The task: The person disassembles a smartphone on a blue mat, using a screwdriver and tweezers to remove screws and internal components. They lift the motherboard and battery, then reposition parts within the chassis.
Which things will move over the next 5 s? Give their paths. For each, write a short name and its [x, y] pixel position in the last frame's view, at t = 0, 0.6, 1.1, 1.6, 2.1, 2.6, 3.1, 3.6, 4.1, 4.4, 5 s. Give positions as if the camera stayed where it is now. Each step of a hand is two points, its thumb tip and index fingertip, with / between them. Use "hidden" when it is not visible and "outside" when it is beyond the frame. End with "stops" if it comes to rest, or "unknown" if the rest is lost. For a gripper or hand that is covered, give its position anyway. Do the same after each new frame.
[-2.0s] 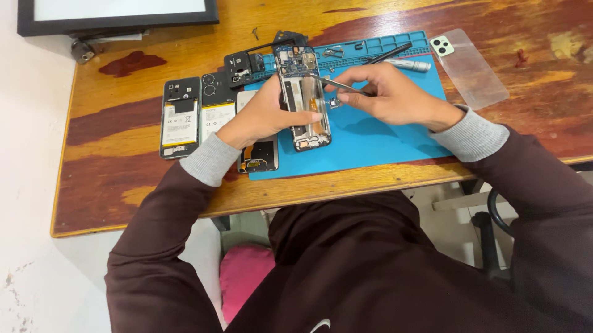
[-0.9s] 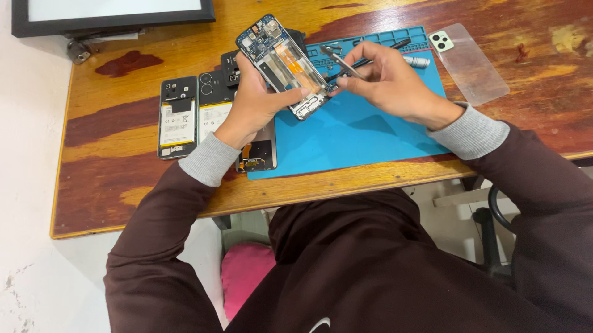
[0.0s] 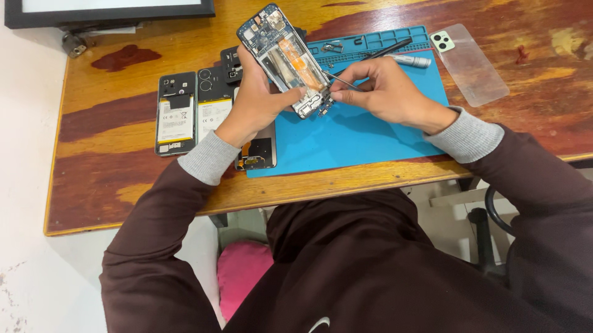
open smartphone chassis: [284, 61] [286, 59] [296, 69] [299, 54] [303, 56] [304, 58] [307, 57] [308, 46] stops
thin metal pry tool: [345, 82] [344, 60] [343, 59] [347, 77] [329, 96] [334, 93] [328, 100] [332, 116] [333, 121] [333, 117] [335, 114]
left hand: [304, 90]/[271, 38] [305, 89]/[274, 34] [314, 90]/[309, 69] [316, 96]/[303, 57] [313, 95]/[305, 61] [313, 93]/[309, 66] [307, 79]/[309, 60] [311, 84]/[303, 44] [312, 84]/[302, 35] [312, 84]/[303, 38] [313, 87]/[308, 47]
right hand: [337, 96]/[335, 92] [338, 86]/[338, 75] [338, 84]/[338, 73] [335, 91]/[330, 83] [335, 106]/[332, 94] [339, 101]/[333, 86] [342, 104]/[329, 89] [340, 104]/[335, 94] [339, 104]/[332, 93] [339, 102]/[337, 91] [343, 99]/[336, 88]

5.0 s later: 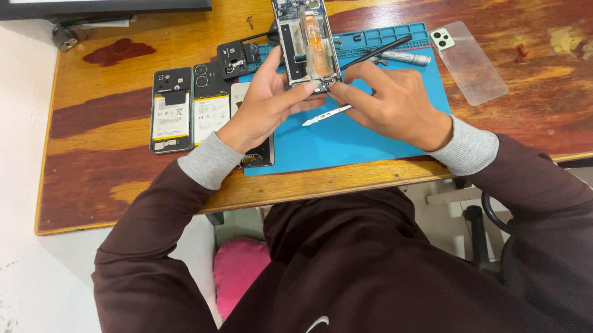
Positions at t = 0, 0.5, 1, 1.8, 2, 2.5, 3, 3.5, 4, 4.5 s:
open smartphone chassis: [307, 40] [308, 40] [309, 39] [311, 38] [315, 40] [314, 47] [316, 59] [309, 46] [312, 39] [312, 34]
thin metal pry tool: [334, 112] [341, 105] [343, 106] [353, 90] [356, 90] [356, 84] [341, 66] [344, 63] [349, 63] [349, 65]
left hand: [311, 84]/[307, 43] [312, 92]/[301, 33] [314, 98]/[301, 32] [312, 91]/[296, 30] [315, 93]/[299, 29] [320, 96]/[315, 61] [318, 90]/[321, 70] [319, 92]/[309, 57] [325, 93]/[315, 55] [328, 87]/[317, 45]
right hand: [341, 97]/[335, 86] [333, 95]/[336, 74] [335, 95]/[337, 77] [341, 95]/[352, 58] [336, 95]/[350, 91] [338, 91]/[353, 98] [339, 78]/[348, 99] [335, 86]/[343, 98] [337, 87]/[332, 88] [342, 85]/[348, 92]

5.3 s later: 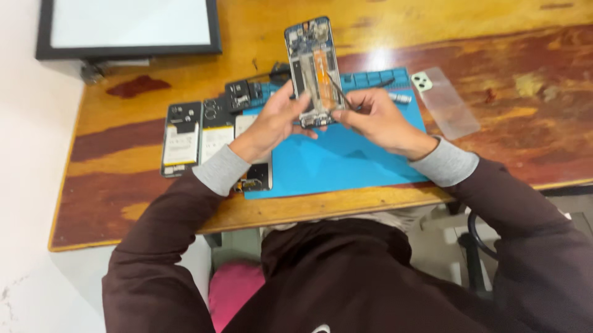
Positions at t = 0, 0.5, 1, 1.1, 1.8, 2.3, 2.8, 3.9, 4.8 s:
open smartphone chassis: [314, 72] [325, 142] stops
thin metal pry tool: [342, 94] [364, 132] [358, 118] [356, 121] [348, 118] stops
left hand: [306, 96]/[318, 82] [290, 98]/[298, 91] [297, 171]/[292, 124] [296, 172]/[289, 126] [250, 119]/[270, 131] [259, 124]/[277, 133] [285, 133]/[297, 142] [281, 140]/[303, 143] [282, 144]/[294, 142]
right hand: [335, 114]/[340, 121] [360, 147]/[361, 153] [355, 134]/[363, 130] [354, 132]/[358, 121] [352, 122]/[350, 113] [351, 123]/[351, 113] [350, 122]/[349, 111] [351, 123]/[354, 111] [353, 124]/[354, 111]

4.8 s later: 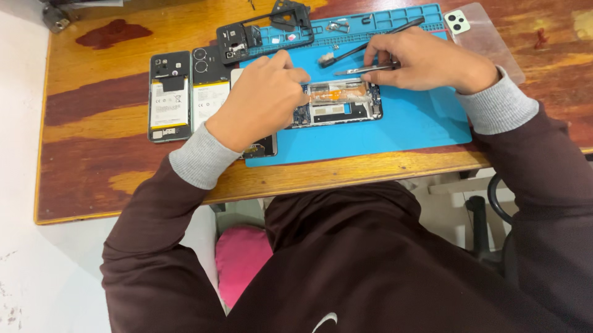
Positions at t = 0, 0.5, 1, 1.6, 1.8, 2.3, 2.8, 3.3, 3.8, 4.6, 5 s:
thin metal pry tool: [365, 69] [361, 70] [363, 69] [359, 72] [368, 70] [382, 86] [379, 73] [377, 71] stops
left hand: [286, 104]/[300, 102] [294, 103]/[295, 105] [315, 94]/[324, 85] [348, 130]/[343, 93] [347, 129]/[345, 93] [344, 133]/[347, 108] [343, 133]/[349, 101] stops
right hand: [368, 79]/[370, 64] [365, 74]/[370, 63] [367, 86]/[370, 66] [365, 70]/[366, 64] [380, 69]/[379, 61] [400, 83]/[394, 75] [394, 70]/[392, 62] [390, 69]/[389, 57] [387, 69]/[384, 55] [384, 72]/[382, 57] [387, 70]/[386, 58]

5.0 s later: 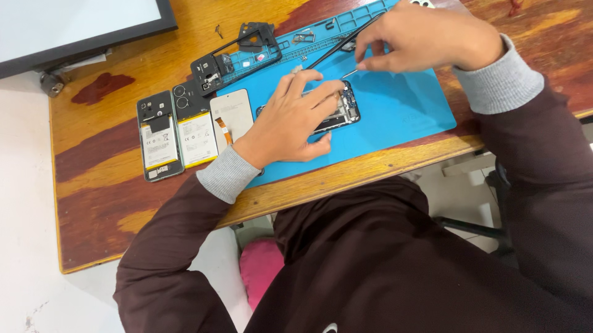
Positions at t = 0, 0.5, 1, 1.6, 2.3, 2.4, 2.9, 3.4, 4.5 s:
left hand: [327, 138]/[330, 107] [327, 138]/[331, 109] [323, 139]/[325, 112] [333, 143]/[336, 91] [336, 146]/[336, 93] [336, 147]/[337, 93] [340, 152]/[336, 92] [346, 153]/[340, 87] [347, 150]/[338, 94]
right hand: [366, 67]/[364, 56] [369, 67]/[369, 55] [372, 69]/[373, 55] [371, 66]/[373, 48] stops

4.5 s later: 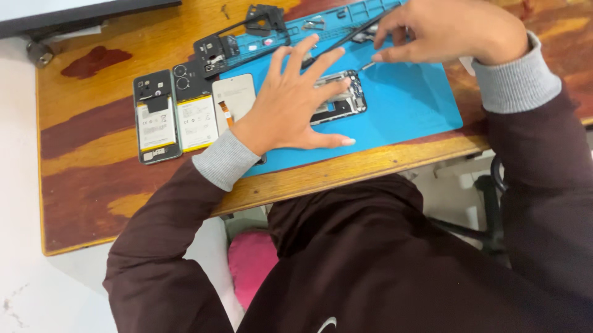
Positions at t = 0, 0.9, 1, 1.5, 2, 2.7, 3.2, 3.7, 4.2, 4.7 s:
open smartphone chassis: [322, 98] [322, 98] [322, 98] [322, 98] [322, 98] [322, 98] [317, 100] [330, 63] [336, 67] [349, 33]
thin metal pry tool: [369, 65] [347, 75] [345, 81] [350, 79] [361, 67] [382, 43] [397, 20] stops
phone display panel with orange flex cable: [237, 116] [237, 116] [237, 116] [237, 116] [242, 122] [258, 107] [210, 49] [200, 48] [187, 53] [230, 77]
left hand: [348, 144]/[343, 86] [265, 94]/[291, 99] [264, 90]/[292, 101] [278, 97]/[293, 104] [264, 121]/[206, 85] [265, 78]/[250, 54] [178, 5]/outside [94, 20]/outside [72, 43]/[161, 16] [162, 19]/[220, 21]
right hand: [379, 61]/[379, 42] [368, 63]/[367, 49] [367, 70]/[364, 53] [370, 67]/[365, 51] [373, 59]/[377, 37] [364, 67]/[370, 40] [343, 124]/[330, 69] [348, 84]/[345, 50] [362, 84]/[343, 62] [403, 56]/[353, 54]

